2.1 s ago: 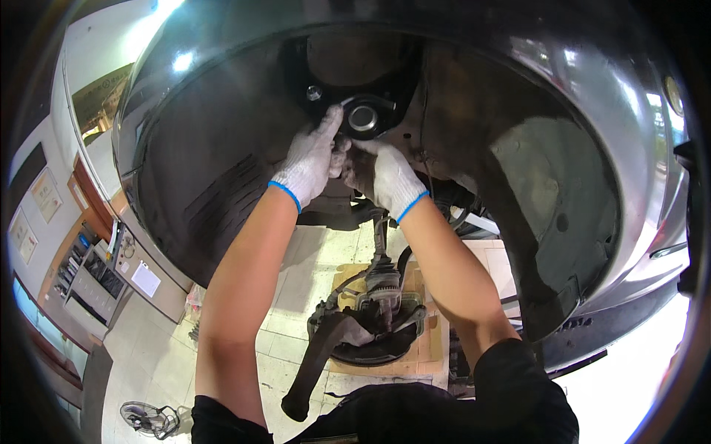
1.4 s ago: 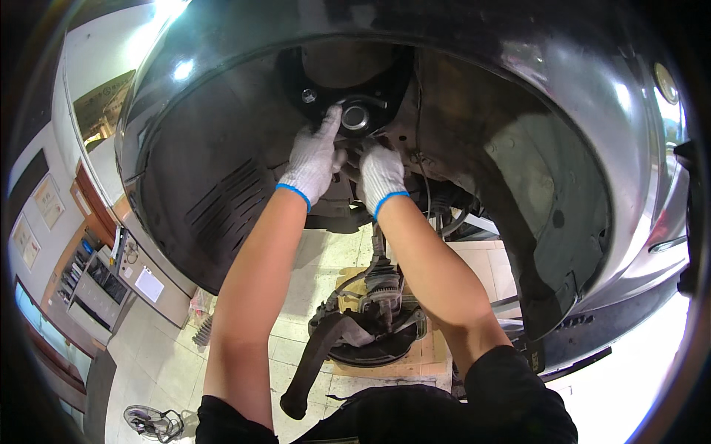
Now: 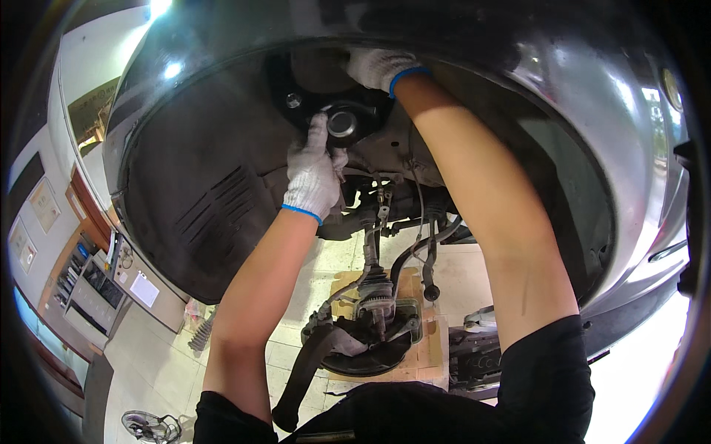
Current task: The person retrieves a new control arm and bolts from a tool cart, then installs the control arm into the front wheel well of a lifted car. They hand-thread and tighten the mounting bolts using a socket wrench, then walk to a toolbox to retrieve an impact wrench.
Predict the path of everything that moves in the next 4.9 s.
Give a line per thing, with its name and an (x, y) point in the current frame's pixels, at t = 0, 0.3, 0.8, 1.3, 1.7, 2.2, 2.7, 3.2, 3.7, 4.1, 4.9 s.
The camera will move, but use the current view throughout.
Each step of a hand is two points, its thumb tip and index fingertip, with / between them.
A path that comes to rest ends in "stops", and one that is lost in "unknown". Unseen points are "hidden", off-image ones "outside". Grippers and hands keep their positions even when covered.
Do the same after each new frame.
black upper control arm: (334, 109) (335, 103) (339, 122) (337, 126) (330, 130) (319, 133) (316, 132) (305, 132) (306, 134) (301, 127) (306, 128)
left hand: (319, 112)/(325, 130) (315, 114)/(323, 128) (321, 128)/(326, 139) (326, 135)/(332, 151) (338, 140)/(341, 150) (341, 133)/(345, 146) (343, 135)/(340, 151) (342, 134)/(339, 155) (343, 140)/(344, 167) (336, 140)/(332, 158) (335, 136)/(340, 143)
right hand: (340, 57)/(347, 44) (340, 55)/(348, 43) (344, 61)/(351, 50) (311, 55)/(320, 46) (303, 58)/(311, 50) (313, 53)/(320, 44) (318, 59)/(325, 49) (324, 64)/(329, 52) (301, 63)/(310, 53) (295, 57)/(306, 46) (297, 59)/(306, 48)

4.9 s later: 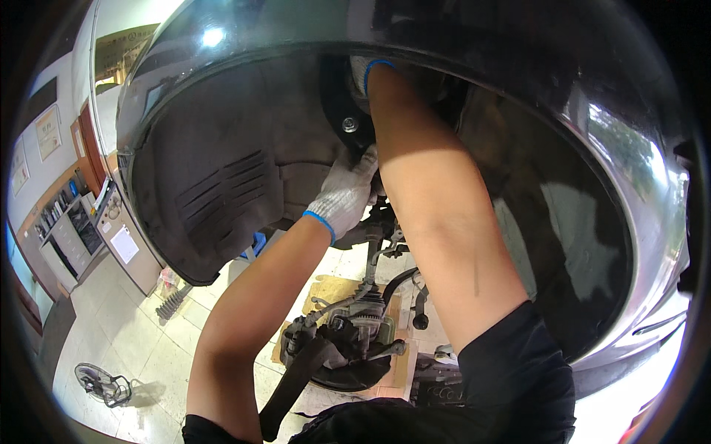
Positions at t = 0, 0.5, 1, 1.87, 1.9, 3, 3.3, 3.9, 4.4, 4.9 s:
black upper control arm: (361, 134) (362, 134) (364, 136) (366, 137) (366, 137) (364, 135) (373, 142) stops
steel mounting bolt: hidden hidden hidden hidden hidden hidden hidden (249, 286) (315, 266) hidden
left hand: (373, 147)/(374, 154) (381, 144)/(369, 154) (382, 149)/(370, 170) (383, 153)/(377, 170) (382, 153)/(379, 173) (387, 149)/(379, 177) (376, 158)/(368, 190) (236, 266)/(240, 267) (298, 260)/(302, 253) (353, 191)/(358, 182)
right hand: (345, 56)/(357, 47) (350, 59)/(360, 49) (350, 62)/(359, 52) (352, 65)/(357, 52) (352, 65)/(357, 53) (353, 41)/(355, 47) (358, 35)/(358, 43) (361, 301)/(360, 303) (393, 350)/(403, 343) (410, 153)/(446, 148)

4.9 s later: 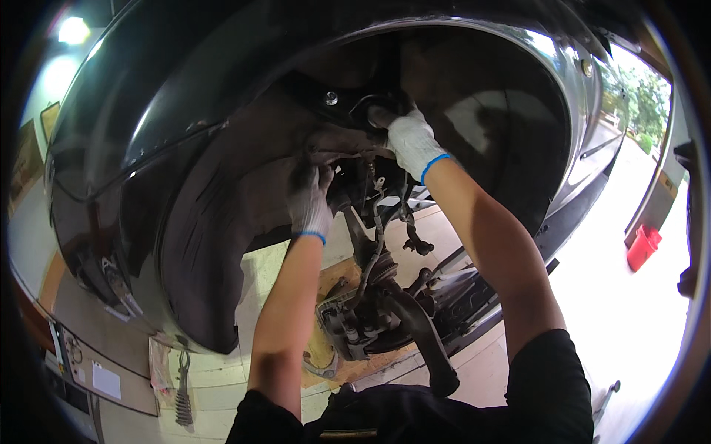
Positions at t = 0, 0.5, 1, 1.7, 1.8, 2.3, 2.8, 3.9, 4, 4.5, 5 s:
black upper control arm: (362, 105) (372, 93) (367, 93) (386, 63) (387, 58) (386, 58) (386, 56) (396, 23) (395, 21) stops
left hand: (315, 172)/(312, 163) (352, 65)/(339, 60) (354, 60)/(341, 52) (364, 51)/(348, 42) (363, 49)/(347, 40) (364, 45)/(348, 35) (359, 46)/(343, 34) (362, 34)/(359, 34) (360, 34)/(358, 40) (368, 34)/(361, 26) (367, 38)/(365, 28)
right hand: (371, 109)/(388, 98) (384, 90)/(396, 84) (383, 91)/(391, 83) (397, 54)/(395, 59) (399, 48)/(395, 57) (398, 44)/(395, 59) (397, 48)/(393, 59) (393, 17)/(405, 14) (392, 17)/(405, 12) (392, 10)/(407, 2) (388, 10)/(395, 5)

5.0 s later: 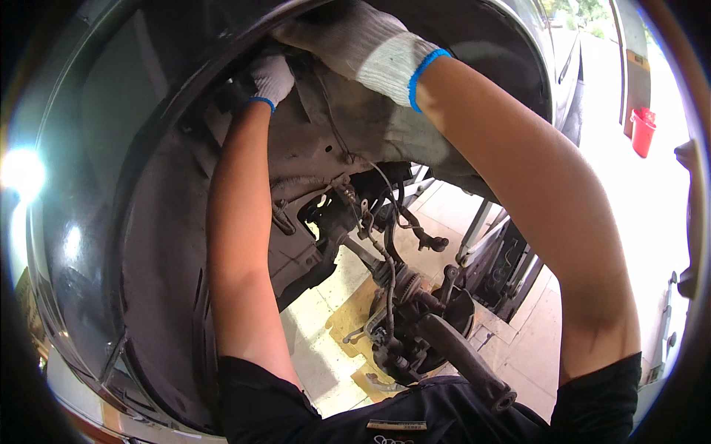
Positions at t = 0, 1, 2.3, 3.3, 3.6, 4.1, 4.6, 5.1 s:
black upper control arm: (264, 42) (255, 42) (296, 130) hidden hidden hidden hidden hidden
left hand: (281, 62)/(275, 53) (279, 77)/(275, 71) (350, 190)/(344, 186) outside outside outside outside (222, 438)/(224, 436)
right hand: (268, 30)/(279, 19) (262, 30)/(274, 13) (323, 147)/(339, 97) (531, 371)/(534, 376) outside outside outside (209, 397)/(217, 399)

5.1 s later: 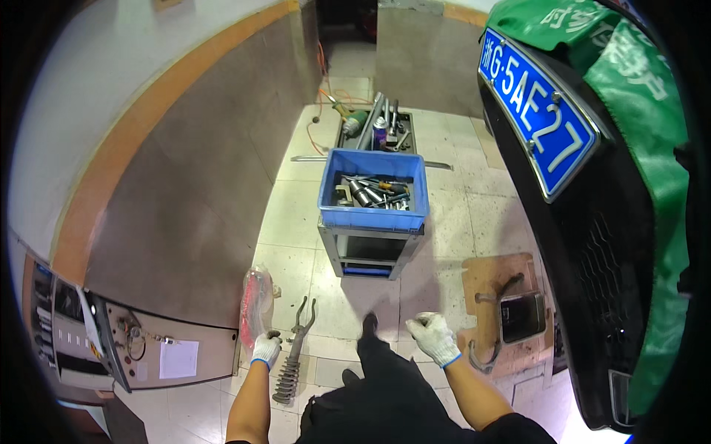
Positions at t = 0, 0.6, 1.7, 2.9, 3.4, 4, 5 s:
silver combination wrench: (402, 140) (402, 140) (406, 149) (392, 279) (330, 355) (329, 424) outside
long steel wrench: (389, 201) (389, 201) (389, 201) (389, 201) (390, 206) (382, 169) hidden
left hand: (277, 341)/(279, 337) (252, 296)/(253, 298) (408, 161)/(404, 161) (347, 222)/(345, 222) (378, 222)/(378, 221) (373, 173)/(375, 172) (438, 420)/(436, 418)
right hand: (407, 329)/(411, 332) (424, 282)/(422, 288) (279, 362)/(278, 366) (402, 291)/(391, 286) (343, 366)/(337, 361) (333, 419)/(333, 415) outside

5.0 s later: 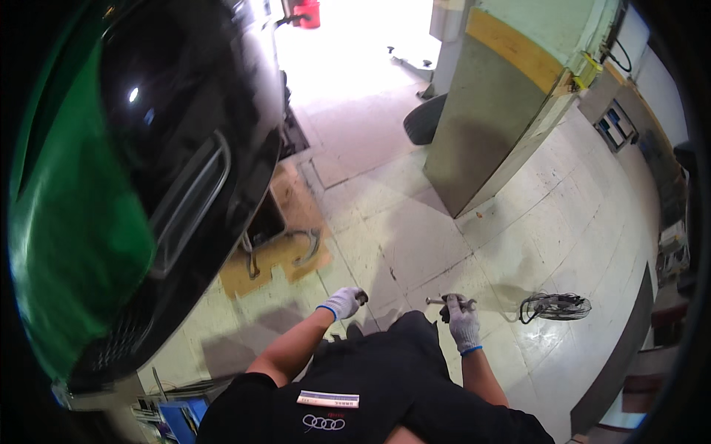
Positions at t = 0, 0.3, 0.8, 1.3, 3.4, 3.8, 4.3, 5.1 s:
silver combination wrench: (450, 302) (444, 240) (416, 114) (332, 6) hidden hidden (242, 90) (262, 61)
steering knuckle with brake hub: hidden (261, 97) (261, 97) (261, 97) (250, 93) (246, 94) (255, 99) (260, 69)
left hand: (360, 299)/(362, 298) (345, 270)/(336, 276) (355, 249)/(353, 260) (326, 108)/(323, 110) (266, 12)/(258, 4) (248, 10)/(236, 15) (286, 22)/(278, 25) (304, 26)/(301, 30)
right hand: (450, 295)/(443, 300) (444, 235)/(438, 244) (416, 111)/(413, 117) (343, 13)/(334, 12) (247, 77)/(243, 80) (249, 78)/(243, 82) (248, 88)/(245, 90) (255, 64)/(249, 68)

